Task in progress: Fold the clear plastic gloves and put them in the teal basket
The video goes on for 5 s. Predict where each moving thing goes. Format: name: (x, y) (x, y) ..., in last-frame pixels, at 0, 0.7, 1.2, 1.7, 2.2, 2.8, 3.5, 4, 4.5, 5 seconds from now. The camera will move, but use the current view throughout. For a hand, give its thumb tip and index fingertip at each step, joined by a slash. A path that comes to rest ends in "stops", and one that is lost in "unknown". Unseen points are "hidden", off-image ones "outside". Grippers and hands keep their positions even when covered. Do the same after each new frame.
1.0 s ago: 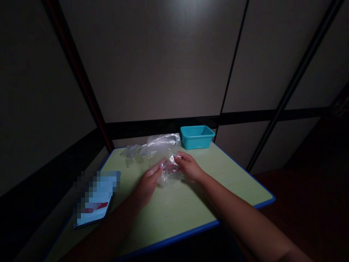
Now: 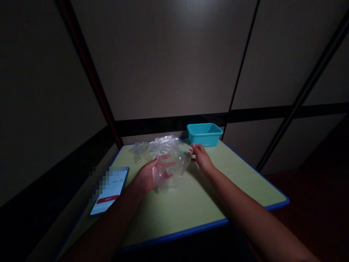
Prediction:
clear plastic glove: (170, 164) (172, 181) (175, 178) (176, 177) (176, 179) (175, 180) (175, 179) (171, 178) (175, 176) (175, 177)
left hand: (160, 157)/(169, 156) (166, 169)/(165, 159) (175, 184)/(171, 174) (173, 175)/(171, 172) (178, 192)/(183, 183) (180, 196)/(185, 186) (170, 179)/(170, 172) (164, 167)/(162, 155) (174, 186)/(172, 168) (175, 183)/(173, 171)
right hand: (192, 144)/(191, 147) (187, 161)/(189, 164) (191, 159)/(193, 161) (186, 161)/(187, 159) (185, 170)/(176, 172) (181, 171)/(172, 166) (180, 176)/(176, 170) (178, 176)/(175, 162) (192, 162)/(193, 158) (182, 166)/(183, 155)

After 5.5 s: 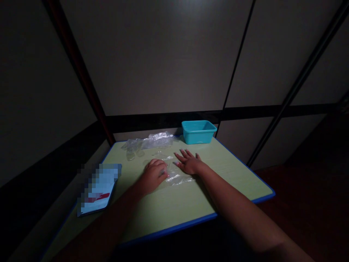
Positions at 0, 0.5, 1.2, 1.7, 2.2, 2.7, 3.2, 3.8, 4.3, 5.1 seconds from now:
clear plastic glove: (169, 172) (173, 176) (168, 180) (167, 184) (166, 181) (168, 173) stops
left hand: (168, 175)/(167, 174) (173, 177)/(172, 183) (166, 173)/(161, 160) (167, 170)/(167, 159) (164, 171)/(158, 157) (185, 182)/(183, 162) (176, 177)/(170, 164) (175, 179)/(172, 165) (177, 180)/(176, 165) (170, 175)/(163, 158)
right hand: (175, 163)/(175, 153) (176, 161)/(176, 152) (169, 170)/(168, 156) (165, 181)/(162, 163) unknown

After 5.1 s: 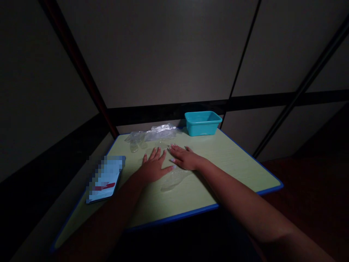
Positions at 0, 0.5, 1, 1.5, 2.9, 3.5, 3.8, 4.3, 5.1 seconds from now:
right hand: (172, 161)/(169, 148) (175, 160)/(174, 149) (184, 148)/(186, 139) (175, 156)/(177, 144) (173, 164)/(174, 145) (188, 151)/(184, 139) (190, 146)/(187, 135) (192, 145)/(190, 135) (190, 154)/(190, 141)

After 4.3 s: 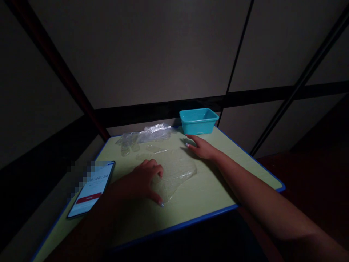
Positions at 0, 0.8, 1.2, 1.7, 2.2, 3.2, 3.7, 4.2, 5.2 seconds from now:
left hand: (164, 195)/(161, 175) (166, 198)/(168, 160) (165, 182)/(169, 162) (162, 209)/(174, 178) (164, 193)/(172, 167) (167, 196)/(177, 179) (167, 183)/(181, 172) (169, 179)/(175, 183) (172, 175)/(173, 166)
right hand: (187, 145)/(185, 135) (186, 156)/(186, 140) (184, 164)/(180, 143) (187, 174)/(178, 150) (190, 170)/(182, 148) (189, 168)/(183, 147) unknown

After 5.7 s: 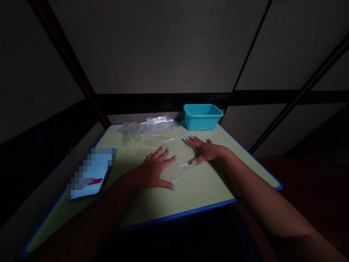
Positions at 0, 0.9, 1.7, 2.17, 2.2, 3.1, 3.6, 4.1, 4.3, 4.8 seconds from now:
left hand: (174, 190)/(176, 158) (169, 189)/(172, 154) (170, 178)/(173, 147) (153, 200)/(166, 192) (153, 201)/(166, 192) (157, 198)/(173, 181) (167, 181)/(176, 168) (172, 164)/(173, 164) (170, 159)/(170, 162) (167, 154)/(164, 157)
right hand: (193, 166)/(186, 140) (193, 165)/(187, 140) (192, 163)/(188, 140) (191, 162)/(188, 140) (191, 162)/(188, 140) (191, 162)/(189, 140) (190, 159)/(188, 140) unknown

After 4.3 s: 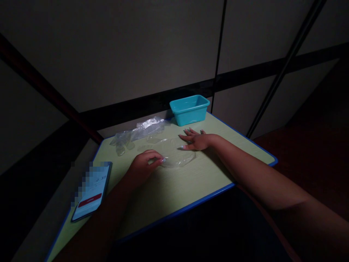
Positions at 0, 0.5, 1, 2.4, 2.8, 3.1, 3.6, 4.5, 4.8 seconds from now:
clear plastic glove: (167, 152) (168, 152) (167, 153) (167, 153) (166, 152) (166, 152) (166, 153) (166, 154) (166, 159)
left hand: (163, 159)/(163, 161) (159, 155)/(158, 158) (158, 155)/(155, 159) (168, 163)/(167, 147) (168, 161)/(166, 148) (168, 162)/(166, 148) (167, 163)/(165, 149) (168, 166)/(165, 150) (164, 161)/(161, 149)
right hand: (182, 149)/(180, 135) (179, 146)/(182, 147) (184, 158)/(188, 155) (176, 150)/(170, 139) (173, 156)/(165, 143) (177, 161)/(171, 140) (192, 160)/(181, 134) (187, 161)/(178, 139) (181, 152)/(178, 138)

